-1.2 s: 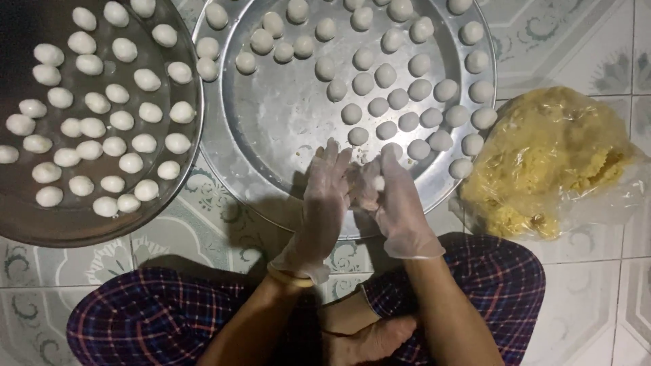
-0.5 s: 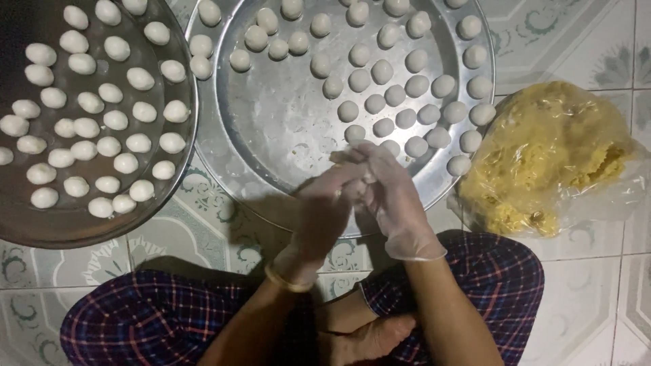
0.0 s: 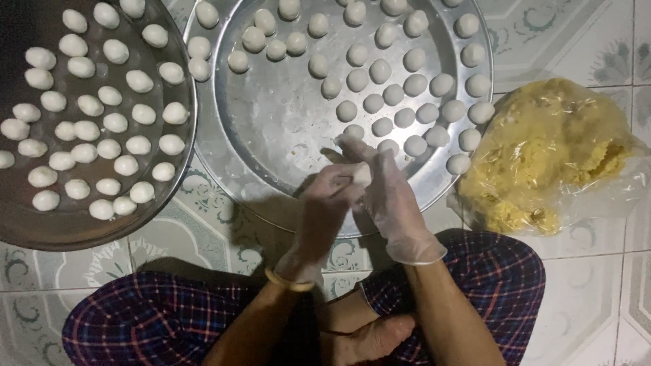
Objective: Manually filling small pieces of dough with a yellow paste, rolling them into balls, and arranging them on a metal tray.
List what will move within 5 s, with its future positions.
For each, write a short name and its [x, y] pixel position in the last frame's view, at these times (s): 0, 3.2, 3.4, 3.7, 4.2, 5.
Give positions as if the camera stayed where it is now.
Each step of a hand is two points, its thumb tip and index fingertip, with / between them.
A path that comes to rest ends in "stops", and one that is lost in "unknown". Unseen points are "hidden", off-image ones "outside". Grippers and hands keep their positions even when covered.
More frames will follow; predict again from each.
white dough ball: [361, 175] hidden hidden [366, 196] outside [54, 224]
white dough ball: [404, 117] [404, 117] [404, 117] [404, 117] [384, 143] [360, 173]
left hand: [363, 187]/[358, 178] [339, 179]/[324, 148] [287, 270]/[310, 141] [374, 195]/[370, 176] outside/[13, 189] [126, 215]/[115, 175]
right hand: [387, 147]/[345, 140] [344, 164]/[334, 131] [379, 137]/[382, 119] [376, 147]/[369, 123] [353, 152]/[355, 129] [381, 175]/[377, 165]

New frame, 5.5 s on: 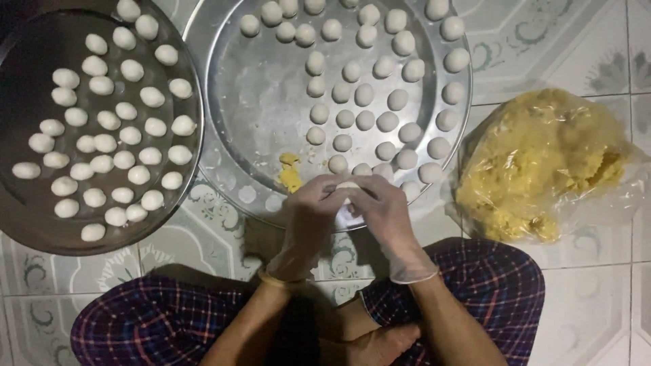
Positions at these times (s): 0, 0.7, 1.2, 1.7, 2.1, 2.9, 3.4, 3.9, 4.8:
white dough ball: [347, 189] [235, 158] [264, 161] [328, 181] [327, 187] [329, 179] [322, 197] [328, 193] [321, 195]
small piece of yellow paste: [289, 159] [289, 159] [305, 168] [335, 184] [332, 184] [332, 179] [320, 197] hidden hidden
left hand: [345, 188]/[346, 189] [243, 161]/[230, 145] [273, 163]/[264, 146] [329, 194]/[331, 167] [318, 176]/[326, 179] [324, 184]/[327, 173] [340, 186]/[333, 182] [345, 193]/[338, 175] [323, 185]/[332, 188]
right hand: [347, 190]/[344, 182] [313, 187]/[311, 172] [298, 176]/[298, 164] [335, 191]/[334, 182] [337, 192]/[334, 179] [327, 189]/[331, 176] [329, 197]/[326, 184] [323, 194]/[326, 187] [317, 198]/[317, 186]

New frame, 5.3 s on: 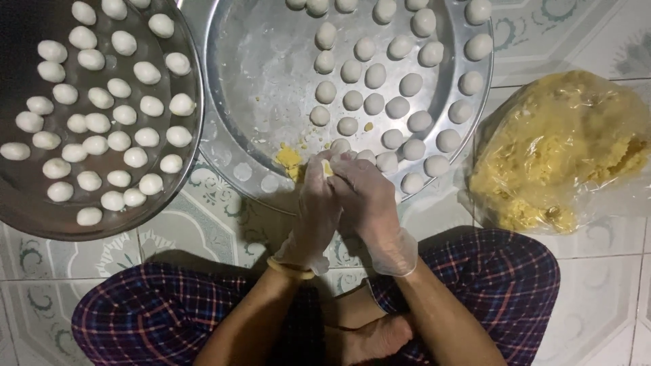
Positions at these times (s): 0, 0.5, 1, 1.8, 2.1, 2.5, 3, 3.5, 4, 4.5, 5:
white dough ball: [328, 169] [328, 172] [329, 175] [331, 181] stops
left hand: [350, 172]/[341, 157] [340, 171]/[335, 173] [343, 167]/[338, 172] [336, 170]/[343, 181] [339, 190]/[342, 169] [348, 183]/[339, 162] [341, 182]/[340, 161] [336, 173]/[342, 175] [341, 175]/[341, 159] [347, 184]/[336, 158] [342, 183]/[330, 155]
right hand: [331, 177]/[330, 170] [329, 182]/[325, 162] [326, 180]/[324, 168] [326, 178]/[325, 173] [323, 179]/[324, 171] [325, 180]/[325, 174] [325, 182]/[325, 180] [325, 183]/[327, 181] [320, 181]/[323, 162] stops

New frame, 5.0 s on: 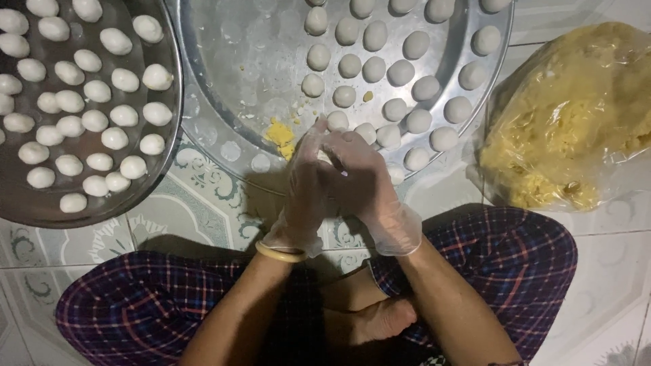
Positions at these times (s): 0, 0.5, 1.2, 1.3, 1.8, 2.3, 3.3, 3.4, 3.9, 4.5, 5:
white dough ball: [324, 157] [323, 155] [316, 147] [313, 146] [316, 140] [360, 165] [525, 211] [527, 207] [414, 187] hidden hidden
left hand: [336, 155]/[323, 125] [336, 147]/[335, 122] [332, 141]/[319, 117] [335, 138]/[322, 116] [335, 145]/[326, 113] [354, 130]/[387, 120] [356, 184]/[398, 140] [353, 178]/[375, 130] [418, 135]/[399, 87] [343, 59]/[336, 1] [322, 49]/[319, 6]
right hand: [310, 155]/[317, 151] [320, 153]/[320, 145] [316, 157]/[313, 123] [318, 172]/[312, 134] [332, 152]/[332, 133] [363, 171]/[371, 154] [576, 205]/[535, 169] [588, 170]/[540, 195] [432, 160]/[400, 100] [473, 62]/[434, 140] [348, 138]/[325, 81]

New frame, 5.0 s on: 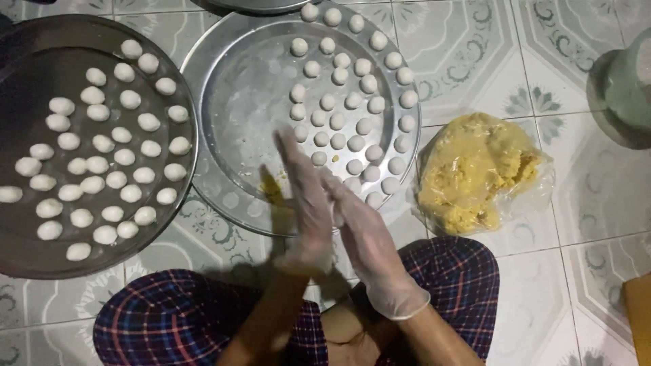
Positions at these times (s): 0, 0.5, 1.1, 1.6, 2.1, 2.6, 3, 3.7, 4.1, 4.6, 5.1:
white dough ball: hidden [368, 211] [194, 160] [203, 173] [278, 174] [307, 178] [309, 184] [282, 184] [150, 206] [175, 204] [237, 192]
left hand: [311, 160]/[303, 136] [362, 190]/[367, 187] [186, 167]/[184, 152] [232, 184]/[207, 169] [267, 174]/[269, 155] [301, 179]/[303, 165] [307, 192]/[305, 178] [290, 190]/[277, 177] [133, 219]/[136, 188] [152, 219]/[163, 180] [249, 199]/[249, 188]
right hand: [338, 203]/[314, 177] [430, 140]/[416, 102] [317, 193]/[318, 188] [290, 182]/[277, 180] [309, 188]/[316, 181] [309, 190]/[311, 186] [305, 191]/[319, 169] [316, 186]/[315, 174] [249, 199]/[247, 193] [296, 181]/[292, 182] [293, 192]/[302, 190]

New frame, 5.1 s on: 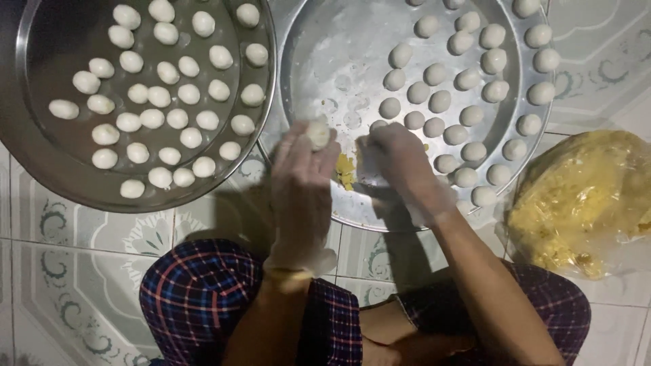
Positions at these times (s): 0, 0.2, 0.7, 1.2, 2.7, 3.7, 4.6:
white dough ball: [316, 135] [348, 134] [337, 131] [342, 129] [376, 144] [388, 154] [390, 158]
left hand: [327, 147]/[332, 134] [362, 147]/[360, 135] [340, 144]/[334, 118] [330, 131]/[334, 111] [386, 161]/[380, 138] [402, 172]/[392, 153] [396, 173]/[390, 157]
right hand: [365, 147]/[374, 147] [404, 174]/[396, 169] [387, 175]/[381, 169] [364, 179]/[359, 167] [405, 177]/[403, 166] [400, 182]/[396, 178] [397, 180]/[394, 181]

